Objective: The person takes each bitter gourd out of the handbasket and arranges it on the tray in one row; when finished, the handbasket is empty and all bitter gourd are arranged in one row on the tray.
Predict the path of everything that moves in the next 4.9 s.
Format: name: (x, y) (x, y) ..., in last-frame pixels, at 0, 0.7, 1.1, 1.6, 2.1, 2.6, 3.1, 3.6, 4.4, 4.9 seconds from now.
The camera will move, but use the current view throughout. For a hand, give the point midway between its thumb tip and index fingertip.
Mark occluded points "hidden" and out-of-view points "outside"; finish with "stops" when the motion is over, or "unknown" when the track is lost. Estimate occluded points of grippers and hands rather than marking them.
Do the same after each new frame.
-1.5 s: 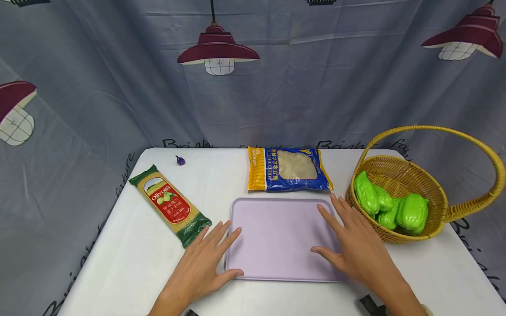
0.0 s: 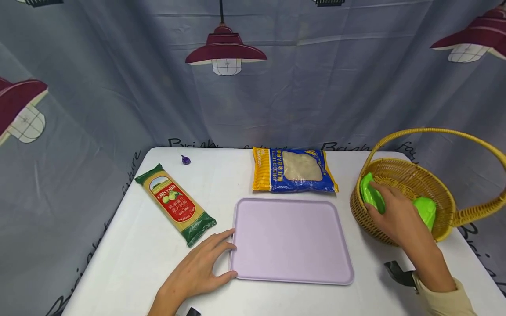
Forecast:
green bitter gourd: (372, 194) (373, 195) (364, 194) (310, 196) (273, 204) (257, 214) (250, 215) stops
right hand: (374, 195) (378, 195) (365, 195) (311, 198) (273, 205) (258, 213) (250, 213) (248, 213) (253, 209) (282, 201)

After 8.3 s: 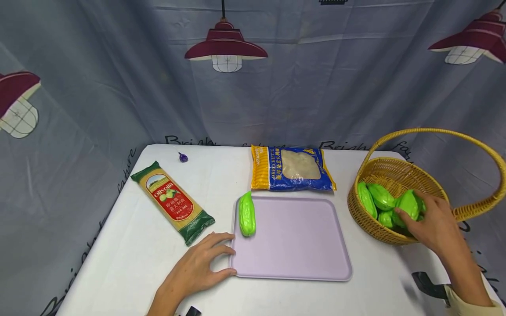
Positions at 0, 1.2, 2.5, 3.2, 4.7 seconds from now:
green bitter gourd: (406, 209) (381, 193) (306, 193) (281, 200) (264, 213)
right hand: (417, 200) (382, 192) (307, 192) (280, 200) (263, 210)

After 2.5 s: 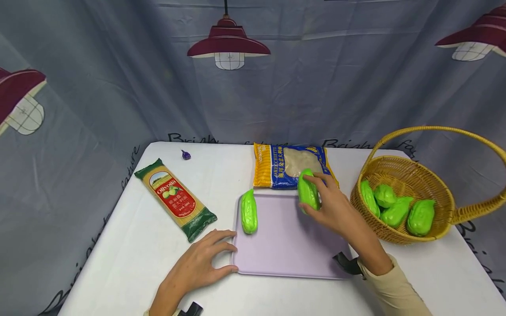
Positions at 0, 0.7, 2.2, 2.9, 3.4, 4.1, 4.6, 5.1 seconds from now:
green bitter gourd: (308, 191) (283, 198) (266, 211) stops
right hand: (309, 191) (282, 198) (265, 208) (276, 203) (306, 194) (344, 187) (377, 182) (390, 177)

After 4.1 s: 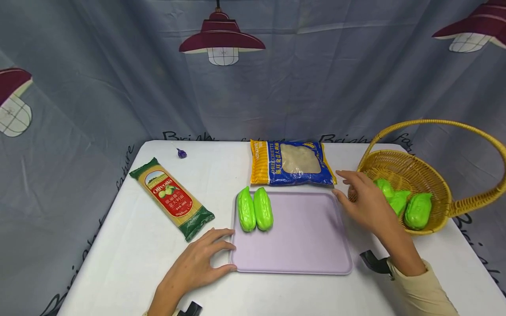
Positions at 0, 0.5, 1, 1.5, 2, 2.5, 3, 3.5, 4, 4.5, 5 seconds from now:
green bitter gourd: (384, 189) (384, 189) (384, 189) (382, 190) (382, 191) (381, 187) (382, 183) (366, 183) (336, 186) (317, 190) (304, 196)
right hand: (342, 183) (375, 177) (387, 172) (389, 175) (392, 177) (391, 182) (388, 180) (371, 181) (340, 184) (320, 187) (306, 193)

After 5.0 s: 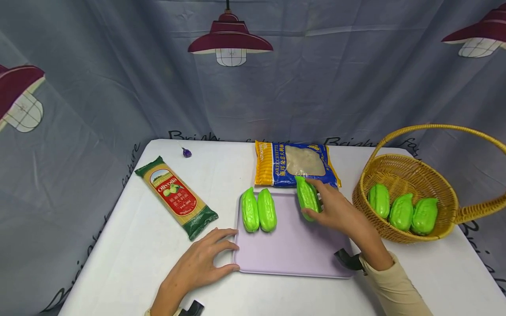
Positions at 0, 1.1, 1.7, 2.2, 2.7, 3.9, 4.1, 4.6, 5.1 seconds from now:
green bitter gourd: (308, 198) (287, 207) (283, 210) stops
right hand: (310, 195) (290, 201) (286, 204) (285, 203) (299, 194) (366, 187) (373, 188) (381, 192) (381, 193)

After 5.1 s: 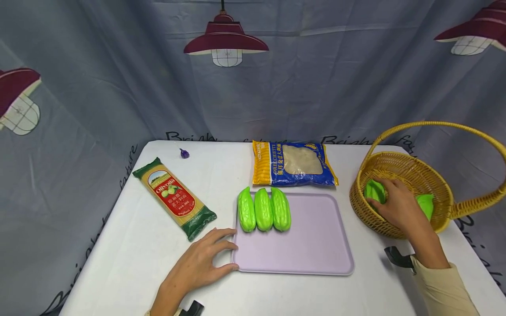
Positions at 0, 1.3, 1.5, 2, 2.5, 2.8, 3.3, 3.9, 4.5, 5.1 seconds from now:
green bitter gourd: (376, 194) (380, 193) (382, 191) (373, 186) (352, 187) (340, 189) (324, 194) (311, 203) (304, 206) (299, 208)
right hand: (378, 191) (385, 193) (387, 189) (379, 185) (359, 186) (346, 188) (329, 193) (315, 200) (308, 204) (301, 204)

